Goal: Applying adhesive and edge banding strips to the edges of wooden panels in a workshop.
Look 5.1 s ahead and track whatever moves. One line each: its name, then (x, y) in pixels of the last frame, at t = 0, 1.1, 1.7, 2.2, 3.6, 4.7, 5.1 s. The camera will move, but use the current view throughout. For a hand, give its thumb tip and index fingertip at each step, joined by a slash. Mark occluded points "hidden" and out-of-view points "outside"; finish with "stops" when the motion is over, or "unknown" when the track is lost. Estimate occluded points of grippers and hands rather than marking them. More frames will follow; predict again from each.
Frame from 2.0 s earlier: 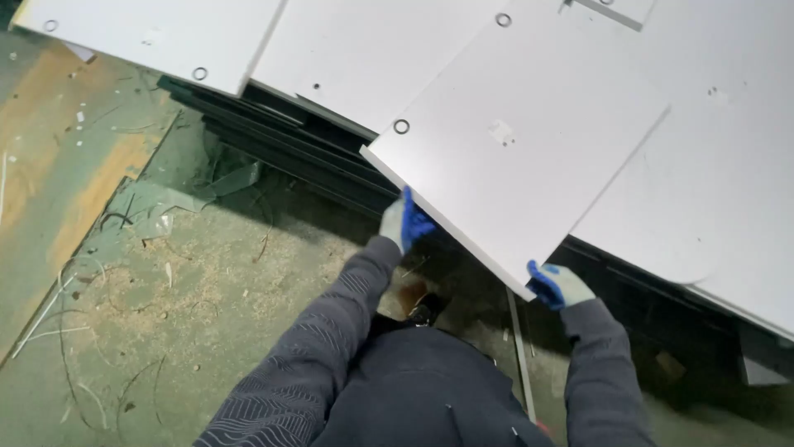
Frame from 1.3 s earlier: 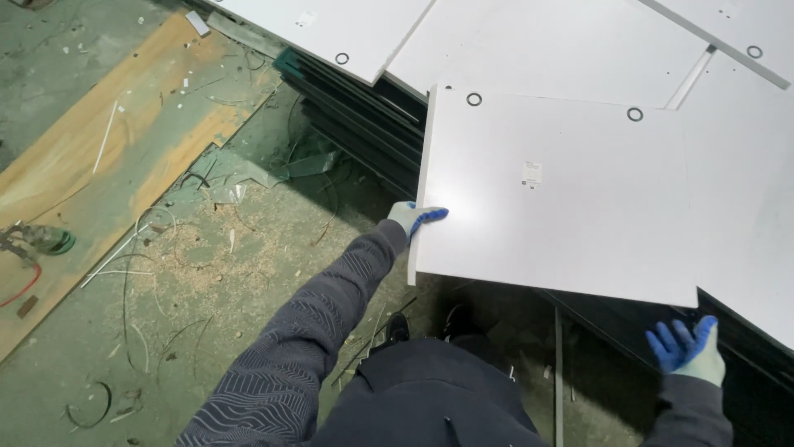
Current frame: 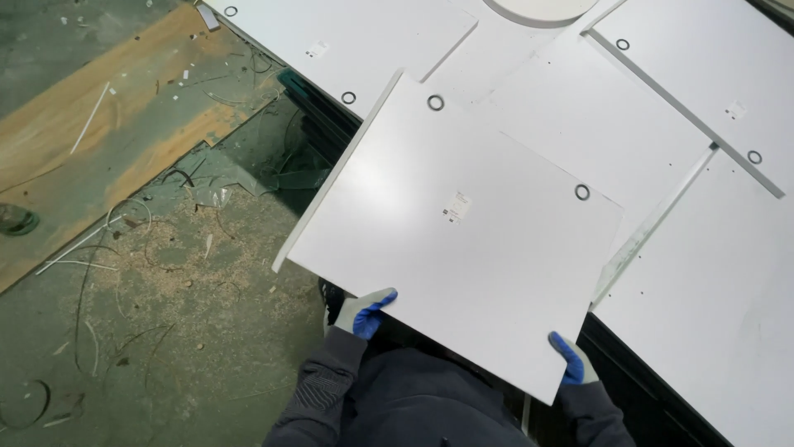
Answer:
white panel with overhanging edge band: (453, 230) outside outside outside hidden hidden hidden
left hand: (385, 307)/(390, 291) outside (257, 16)/(264, 24) (227, 48)/(232, 49) outside outside outside
right hand: (551, 334)/(539, 328) (427, 52)/(426, 47) outside outside outside outside outside

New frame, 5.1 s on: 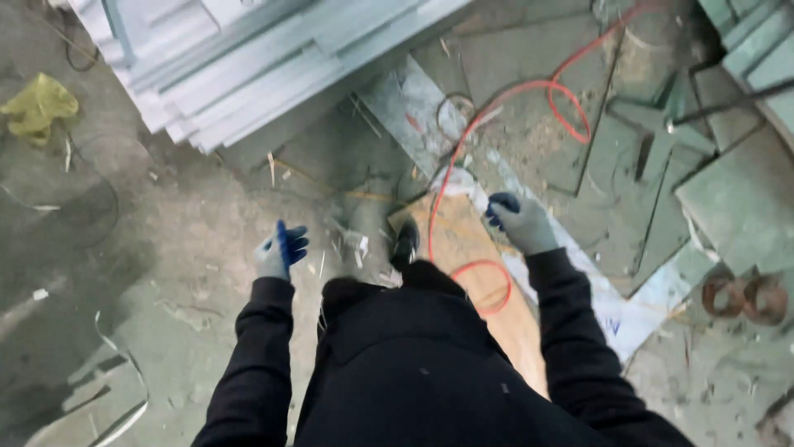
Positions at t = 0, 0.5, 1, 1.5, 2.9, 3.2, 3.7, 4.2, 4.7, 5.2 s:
left hand: (282, 218)/(301, 231) (217, 31)/(207, 39) (252, 37)/(249, 46) (417, 67)/(417, 84) (405, 3)/(396, 18) outside outside (369, 21)/(365, 20) (339, 52)/(333, 52) (328, 62)/(321, 59)
right hand: (492, 204)/(491, 199) (454, 45)/(452, 44) (442, 14)/(442, 18) outside/(415, 3) outside outside outside outside outside outside

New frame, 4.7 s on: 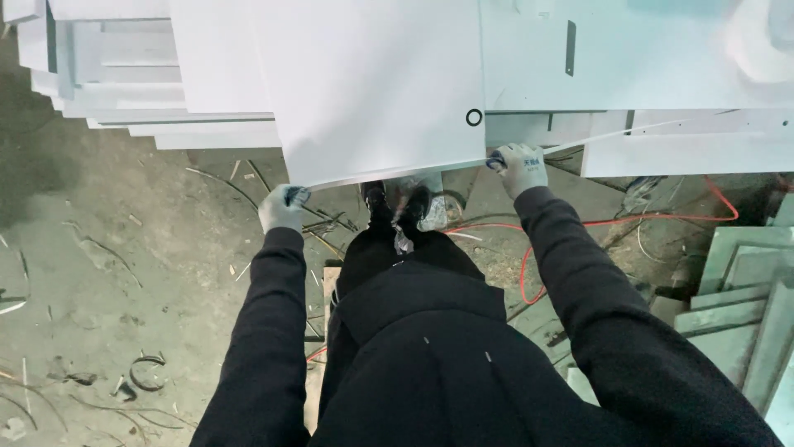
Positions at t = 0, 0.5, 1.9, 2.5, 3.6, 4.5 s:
white edge banding strip: (395, 175) (375, 175) (400, 174) (418, 168) (426, 134) (464, 100)
flat metal cutter blade: (571, 47) (571, 47) (571, 47) (571, 47) (564, 50) (618, 107)
left hand: (306, 191)/(300, 187) (293, 187)/(286, 181) (477, 177)/(476, 157) (475, 171)/(468, 166) (496, 180)/(487, 179) (519, 164)/(512, 158)
right hand: (493, 162)/(498, 157) (487, 162)/(493, 155) (483, 173)/(486, 168) (479, 175)/(485, 167) (578, 67)/(581, 117) (603, 131)/(603, 129)

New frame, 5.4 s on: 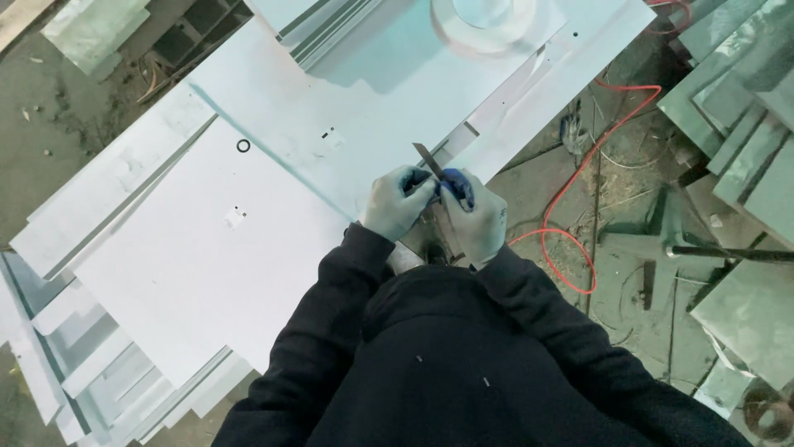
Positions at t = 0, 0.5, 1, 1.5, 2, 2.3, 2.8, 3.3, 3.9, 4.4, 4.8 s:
white edge banding strip: (416, 185) (415, 187) (412, 183) (413, 175) (417, 164) (422, 164) (428, 154) (448, 143) (450, 141) (445, 129) (341, 181)
flat metal cutter blade: (429, 161) (428, 162) (425, 163) (432, 175) (483, 252) (416, 145) (373, 125) stops
left hand: (433, 182)/(433, 176) (433, 180)/(434, 177) (427, 177)/(426, 175) (418, 170)/(422, 168) (417, 160)/(420, 157) (423, 166)/(425, 158) (429, 156)/(436, 154) (445, 148)/(452, 143) (462, 131)/(456, 127) (445, 131)/(441, 128) (419, 150)/(413, 151)
right hand: (437, 181)/(444, 168) (434, 183)/(439, 174) (435, 189)/(443, 182) (443, 196)/(454, 208) (479, 225)/(480, 220) (422, 163)/(419, 162) (461, 179)/(457, 146) (463, 143)/(461, 143) (455, 136)/(454, 120) (465, 121)/(459, 98) (445, 123)/(442, 109)

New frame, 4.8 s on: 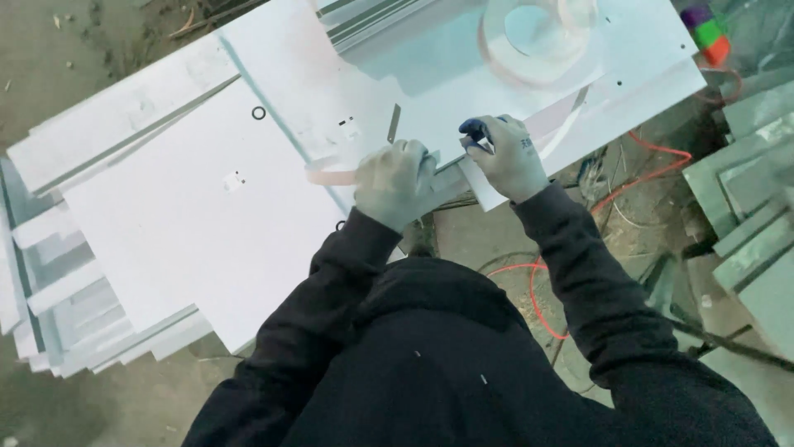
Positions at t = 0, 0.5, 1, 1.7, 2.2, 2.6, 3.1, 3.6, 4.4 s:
white edge banding strip: (341, 176) (285, 281) (368, 182) outside outside outside outside outside outside
left hand: (427, 165)/(422, 164) (295, 280)/(290, 280) (352, 250)/(347, 236) (503, 422)/(502, 411) outside outside outside outside outside
right hand: (462, 144)/(463, 128) (460, 137)/(452, 129) (426, 209)/(435, 186) outside outside outside outside outside outside

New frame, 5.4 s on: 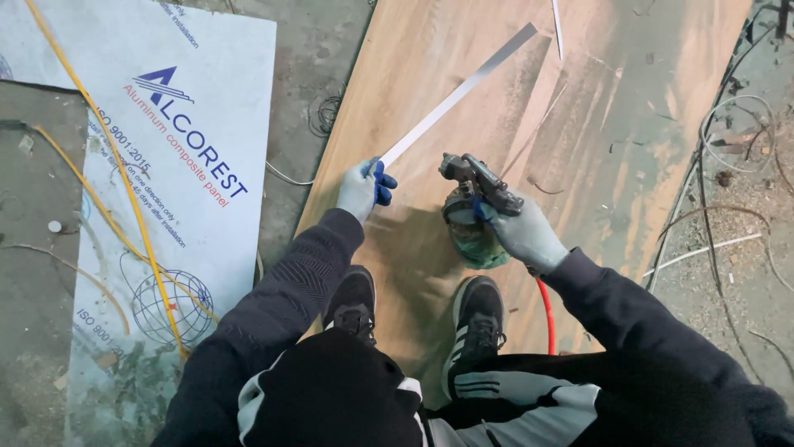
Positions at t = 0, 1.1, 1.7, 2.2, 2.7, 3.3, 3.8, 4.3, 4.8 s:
white edge banding strip: (453, 97) (440, 102) (440, 106) (444, 108) (442, 112) (444, 110) (442, 111) (441, 114) (432, 121)
glue spray gun with red hose: (478, 205) (466, 225) (461, 231) (466, 225) (457, 231) (455, 230) (464, 225) (467, 220) (455, 222)
left hand: (381, 161)/(381, 161) (383, 190)/(374, 174) (380, 187)/(372, 177) (379, 185)/(369, 175) stops
right hand: (471, 203)/(479, 203) (466, 232)/(473, 232) (464, 246)/(469, 238) (468, 228)/(473, 228) (458, 235)/(462, 231) (455, 235)/(460, 231) (465, 230)/(472, 230) (467, 227)/(474, 226) (455, 226)/(460, 226)

